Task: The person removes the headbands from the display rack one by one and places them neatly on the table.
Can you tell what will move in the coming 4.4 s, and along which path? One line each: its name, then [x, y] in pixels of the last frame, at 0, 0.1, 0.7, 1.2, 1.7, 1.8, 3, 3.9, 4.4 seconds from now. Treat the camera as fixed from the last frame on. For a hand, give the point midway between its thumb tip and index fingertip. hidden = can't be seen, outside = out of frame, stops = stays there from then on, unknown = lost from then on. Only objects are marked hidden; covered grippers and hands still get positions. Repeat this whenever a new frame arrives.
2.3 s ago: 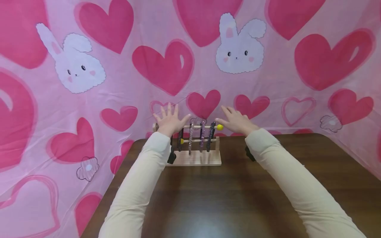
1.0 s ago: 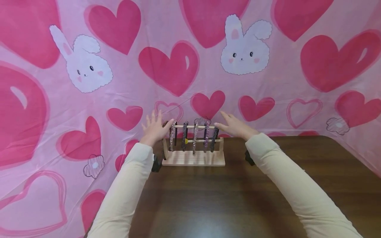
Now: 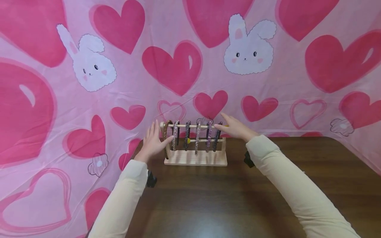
black beaded headband: [217, 138] [217, 138] [217, 138] [217, 138] [217, 138] [217, 138] [219, 134] [225, 130] [229, 126]
left hand: [164, 128] [163, 131] [164, 144] [163, 152] [165, 156] [165, 157] unknown

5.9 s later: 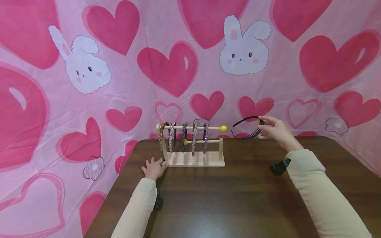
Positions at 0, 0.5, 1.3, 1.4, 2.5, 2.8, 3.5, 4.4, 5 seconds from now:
black beaded headband: [247, 128] [249, 136] [247, 149] [247, 150] [244, 153] [244, 153] [239, 153] stops
right hand: [261, 121] [261, 131] [258, 144] [258, 146] [255, 160] [253, 160] [254, 151] [247, 123] [232, 115]

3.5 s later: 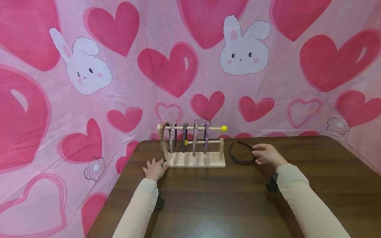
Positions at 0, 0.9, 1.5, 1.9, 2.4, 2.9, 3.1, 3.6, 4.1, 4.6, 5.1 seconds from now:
purple beaded headband: [206, 137] [206, 137] [206, 137] [206, 137] [206, 137] [206, 137] [206, 137] [206, 137] [208, 136] [212, 131] [219, 128]
right hand: [255, 151] [248, 123] [232, 115] [222, 115] [213, 119] [206, 124] [205, 126] [202, 129] [205, 127] [212, 121] [220, 117]

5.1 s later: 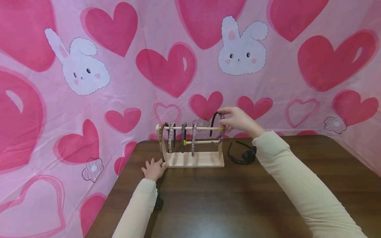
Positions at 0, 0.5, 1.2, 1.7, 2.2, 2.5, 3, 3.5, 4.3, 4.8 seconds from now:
purple beaded headband: [218, 128] [227, 123] [241, 119] [251, 120] [260, 123] [265, 125] [271, 133] [274, 142] [273, 150] [274, 152]
right hand: [219, 117] [229, 113] [246, 109] [258, 110] [269, 114] [275, 117] [283, 125] [285, 138] [288, 152] [287, 160]

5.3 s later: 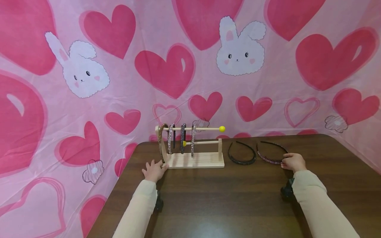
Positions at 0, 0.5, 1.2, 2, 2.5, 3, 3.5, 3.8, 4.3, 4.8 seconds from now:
right hand: [286, 161] [286, 155] [279, 130] [256, 108] [238, 102] [221, 103] [208, 108] [203, 113] [195, 123] [190, 130]

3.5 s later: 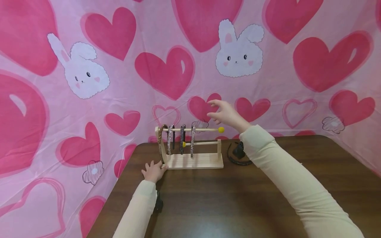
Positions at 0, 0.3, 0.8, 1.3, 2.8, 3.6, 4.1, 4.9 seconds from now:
silver-pink beaded headband: [192, 140] [192, 140] [192, 140] [193, 140] [201, 133] [208, 123] [220, 121] [242, 116]
right hand: [207, 109] [202, 114] [194, 124] [190, 131] [199, 123] [208, 115] [221, 113] [248, 107]

